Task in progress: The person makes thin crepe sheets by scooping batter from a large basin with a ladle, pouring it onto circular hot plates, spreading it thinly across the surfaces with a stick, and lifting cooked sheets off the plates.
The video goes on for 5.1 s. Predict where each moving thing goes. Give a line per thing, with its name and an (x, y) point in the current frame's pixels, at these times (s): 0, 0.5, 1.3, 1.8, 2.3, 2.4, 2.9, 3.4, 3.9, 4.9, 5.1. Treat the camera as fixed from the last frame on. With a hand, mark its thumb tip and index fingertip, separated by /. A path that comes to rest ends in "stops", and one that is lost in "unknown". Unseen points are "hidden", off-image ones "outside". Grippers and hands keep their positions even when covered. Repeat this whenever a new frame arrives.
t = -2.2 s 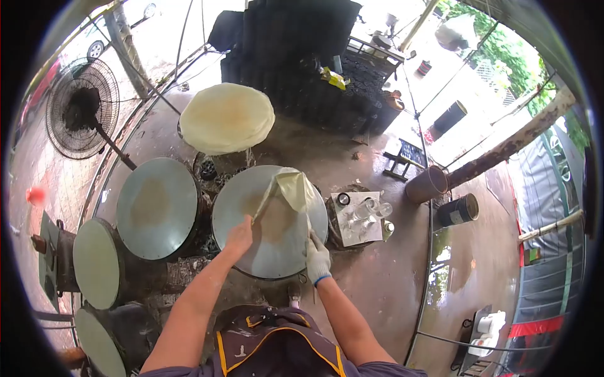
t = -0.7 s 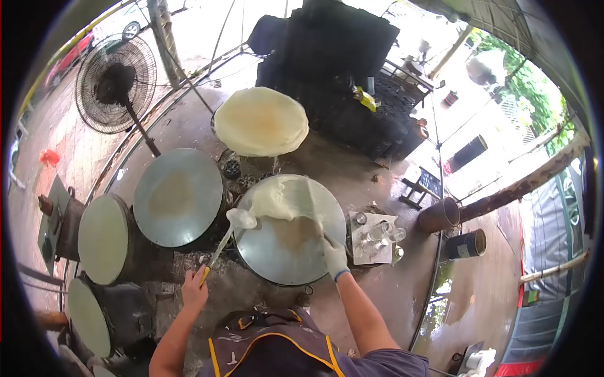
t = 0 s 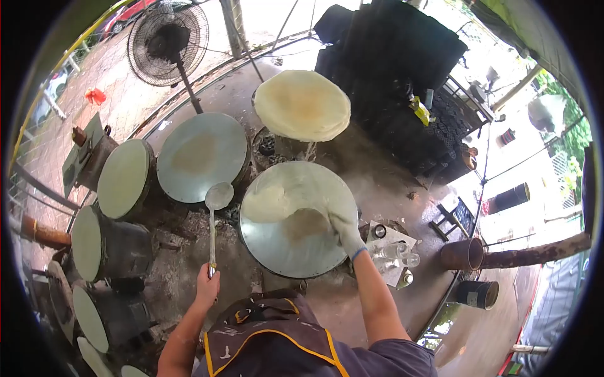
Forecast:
long-handled metal ladle: (212, 229) (242, 258) (241, 271) (170, 248) (140, 272) (143, 277) (181, 304) (230, 319) (226, 303) (251, 310) (256, 297)
flat wooden spreading stick: (327, 213) (314, 226) (300, 259) (251, 277) (254, 283) (251, 282) (306, 301) (312, 308) (329, 277) (325, 252) (330, 255)
left hand: (218, 272)/(218, 267) (233, 307)/(228, 294) (221, 317)/(218, 304) (166, 301)/(169, 290) (147, 310)/(147, 302) (148, 313)/(149, 305) (191, 338)/(191, 329) (235, 354)/(235, 345) (225, 336)/(227, 327) (244, 335)/(248, 332) (254, 325)/(254, 321)
right hand: (323, 222)/(321, 222) (323, 229)/(320, 228) (318, 276)/(315, 270) (243, 283)/(247, 278) (243, 288)/(246, 283) (244, 294)/(247, 291) (301, 314)/(300, 309) (324, 318)/(323, 312) (329, 286)/(331, 274) (334, 268)/(331, 261) (335, 268)/(332, 260)

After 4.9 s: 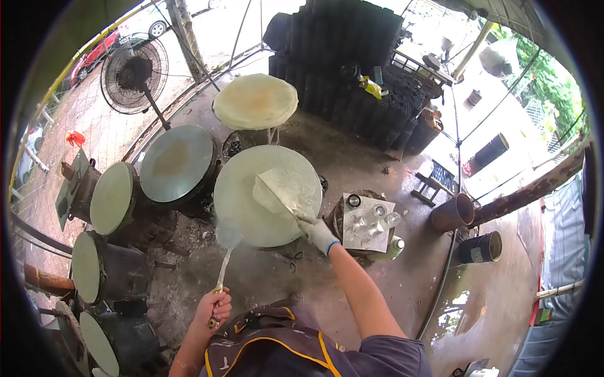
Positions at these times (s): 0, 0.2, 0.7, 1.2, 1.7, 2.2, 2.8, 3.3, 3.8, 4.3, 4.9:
long-handled metal ladle: (225, 266) (228, 253) (238, 230) (202, 235) (176, 144) (163, 136) (143, 144) (127, 160) (111, 163) (95, 200) (98, 214)
flat wooden spreading stick: (290, 210) (295, 212) (280, 243) (280, 228) (203, 167) (190, 161) (167, 148) (174, 151) (155, 153) (172, 158) (177, 142)
left hand: (222, 294)/(225, 290) (231, 283)/(231, 280) (242, 254)/(243, 252) (202, 260)/(206, 258) (170, 173)/(171, 167) (149, 161)/(151, 156) (128, 168)/(133, 155) (114, 184)/(116, 172) (112, 186)/(113, 182) (103, 213)/(103, 212) (107, 228)/(108, 225)
right hand: (301, 223)/(298, 219) (302, 223)/(299, 218) (287, 254)/(284, 248) (285, 246)/(287, 237) (198, 180)/(206, 175) (185, 168)/(192, 165) (166, 155)/(172, 155) (174, 158)/(178, 155) (161, 154)/(162, 156) (179, 151)/(181, 156) (178, 145)/(179, 149)

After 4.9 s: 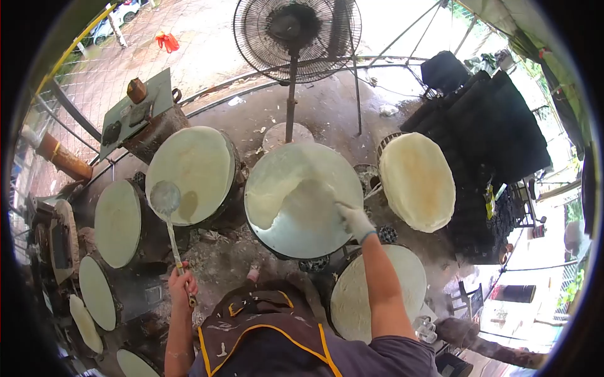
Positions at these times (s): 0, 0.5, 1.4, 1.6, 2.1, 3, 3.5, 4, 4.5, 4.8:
long-handled metal ladle: (173, 238) (162, 237) (131, 241) (140, 246) (191, 277) (206, 261) (194, 245) (206, 249) (226, 267) (229, 273)
flat wooden spreading stick: (334, 200) (286, 239) (246, 262) (260, 270) (309, 283) (347, 238) (340, 253) (324, 252) (322, 242) (322, 246)
left hand: (187, 272)/(187, 263) (167, 271)/(170, 262) (130, 270)/(135, 265) (138, 277)/(143, 270) (189, 310)/(193, 301) (195, 296)/(202, 288) (184, 277)/(191, 269) (197, 282)/(204, 274) (215, 297)/(220, 290) (218, 301)/(223, 297)
right hand: (337, 210)/(331, 209) (307, 261)/(304, 257) (235, 266)/(238, 261) (249, 274)/(252, 271) (303, 298)/(305, 292) (340, 244)/(351, 235) (331, 265)/(339, 258) (319, 257)/(321, 250) (325, 251)/(329, 241) (324, 259)/(323, 249)

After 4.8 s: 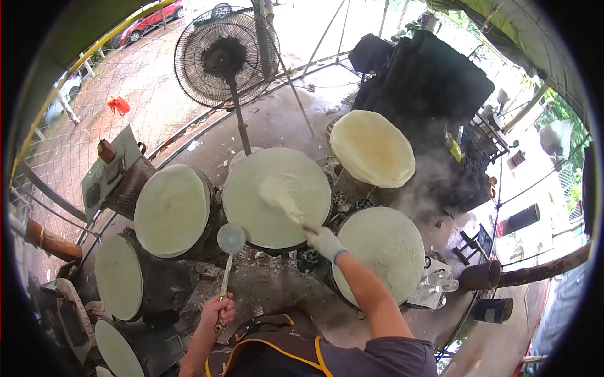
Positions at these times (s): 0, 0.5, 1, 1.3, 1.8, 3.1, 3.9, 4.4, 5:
long-handled metal ladle: (227, 270) (238, 240) (234, 252) (192, 277) (103, 306) (91, 281) (125, 273) (164, 252) (168, 260)
flat wooden spreading stick: (302, 223) (314, 242) (302, 252) (294, 252) (120, 236) (186, 167) (301, 94) (355, 155) (330, 141)
thin round crepe sheet: (118, 277) (118, 277) (118, 277) (118, 277) (118, 277) (162, 212) (241, 154) (376, 139) (365, 136)
left hand: (225, 300)/(229, 296) (248, 269)/(245, 267) (236, 282)/(241, 279) (198, 302)/(202, 300) (112, 320)/(113, 316) (96, 300)/(98, 294) (134, 293)/(135, 287) (169, 274)/(172, 266) (175, 284)/(179, 277)
right hand: (307, 233)/(304, 227) (315, 259)/(314, 254) (298, 253)/(297, 246) (295, 257)/(293, 252) (127, 250)/(134, 249) (187, 184)/(193, 181) (286, 110)/(289, 108) (370, 166)/(369, 157) (336, 147)/(340, 144)

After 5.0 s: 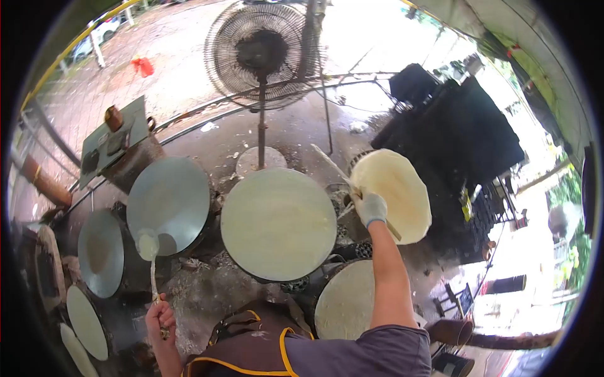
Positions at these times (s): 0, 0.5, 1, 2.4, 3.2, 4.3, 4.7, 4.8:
long-handled metal ladle: (153, 275) outside outside outside (157, 209) (125, 189) (110, 207) (108, 207)
flat wooden spreading stick: (353, 187) (173, 298) outside outside (196, 217) (165, 204) (178, 198) (148, 194)
left hand: (157, 302)/(162, 295) outside outside outside (157, 236)/(159, 231) (112, 216)/(114, 201) (100, 239)/(99, 226) (99, 240)/(98, 229)
right hand: (358, 196)/(362, 193) (195, 302)/(180, 292) outside outside (194, 237)/(201, 227) (163, 216)/(170, 211) (175, 209)/(178, 207) (150, 209)/(154, 207)

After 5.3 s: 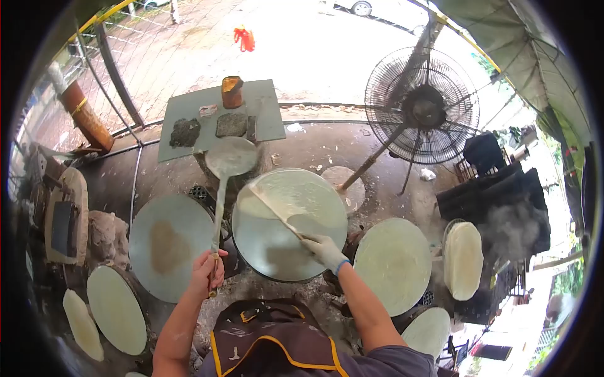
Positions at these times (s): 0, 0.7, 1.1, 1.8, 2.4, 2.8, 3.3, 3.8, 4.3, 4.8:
long-handled metal ladle: (220, 205) (224, 256) (250, 281) (256, 290) (152, 305) (141, 313) (181, 333) (253, 344) (257, 326) (264, 329)
flat wooden spreading stick: (288, 224) (298, 249) (289, 242) (306, 258) (262, 289) (266, 291) (274, 302) (335, 273) (343, 246) (330, 265)
left hand: (214, 255)/(222, 255) (239, 295)/(232, 290) (256, 333)/(246, 326) (253, 336)/(244, 327) (170, 341)/(175, 338) (152, 348)/(159, 346) (190, 364)/(193, 356) (264, 373)/(265, 363) (258, 362)/(258, 352) (260, 355)/(261, 350)
right hand: (307, 240)/(303, 237) (321, 245)/(318, 249) (310, 244)/(306, 246) (329, 267)/(323, 263) (252, 299)/(254, 293) (255, 297)/(257, 293) (277, 318)/(274, 314) (338, 295)/(336, 290) (342, 262)/(345, 252) (331, 278)/(332, 268)

